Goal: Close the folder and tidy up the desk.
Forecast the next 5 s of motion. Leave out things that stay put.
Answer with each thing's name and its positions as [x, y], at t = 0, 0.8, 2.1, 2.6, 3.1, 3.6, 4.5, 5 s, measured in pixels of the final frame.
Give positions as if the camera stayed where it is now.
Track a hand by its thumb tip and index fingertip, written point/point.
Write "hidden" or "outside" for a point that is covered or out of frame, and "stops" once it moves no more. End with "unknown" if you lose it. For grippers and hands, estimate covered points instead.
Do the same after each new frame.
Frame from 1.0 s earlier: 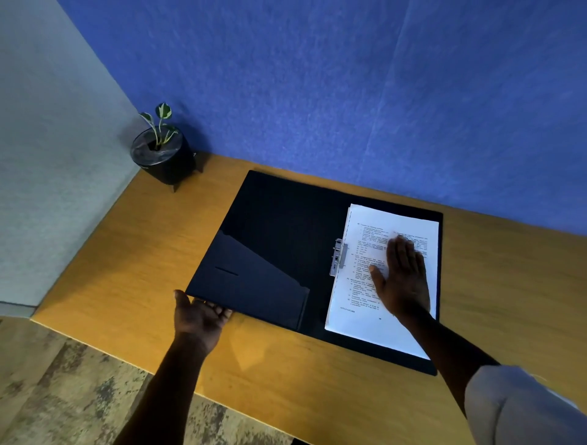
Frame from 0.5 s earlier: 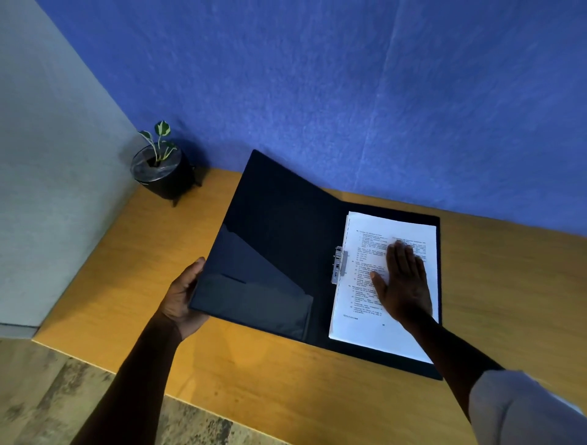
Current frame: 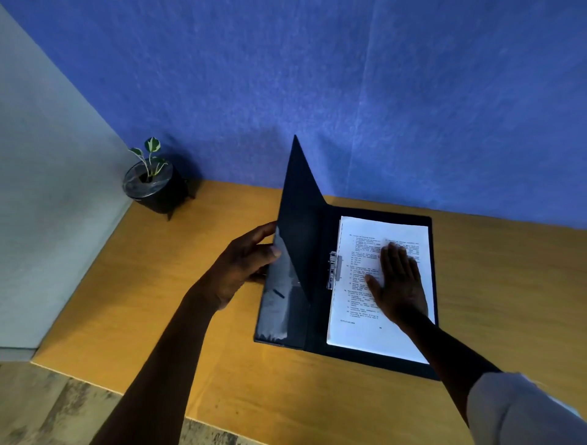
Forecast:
black folder with papers: [336, 278] [395, 281] [387, 287] [388, 290] [387, 289] [384, 287] [323, 271] [310, 261]
left hand: [282, 250]/[288, 226] [445, 284]/[415, 253] [446, 319]/[422, 288] [426, 313]/[417, 305] [342, 287]/[319, 278] [350, 278]/[323, 273] [288, 262]/[276, 257] [277, 255]/[262, 252]
right hand: [370, 275]/[388, 249] [422, 280]/[437, 256] [459, 295]/[476, 271] [457, 296]/[475, 272] [425, 317]/[450, 292] [426, 316]/[449, 293] [364, 279]/[384, 259] [346, 272]/[370, 250]

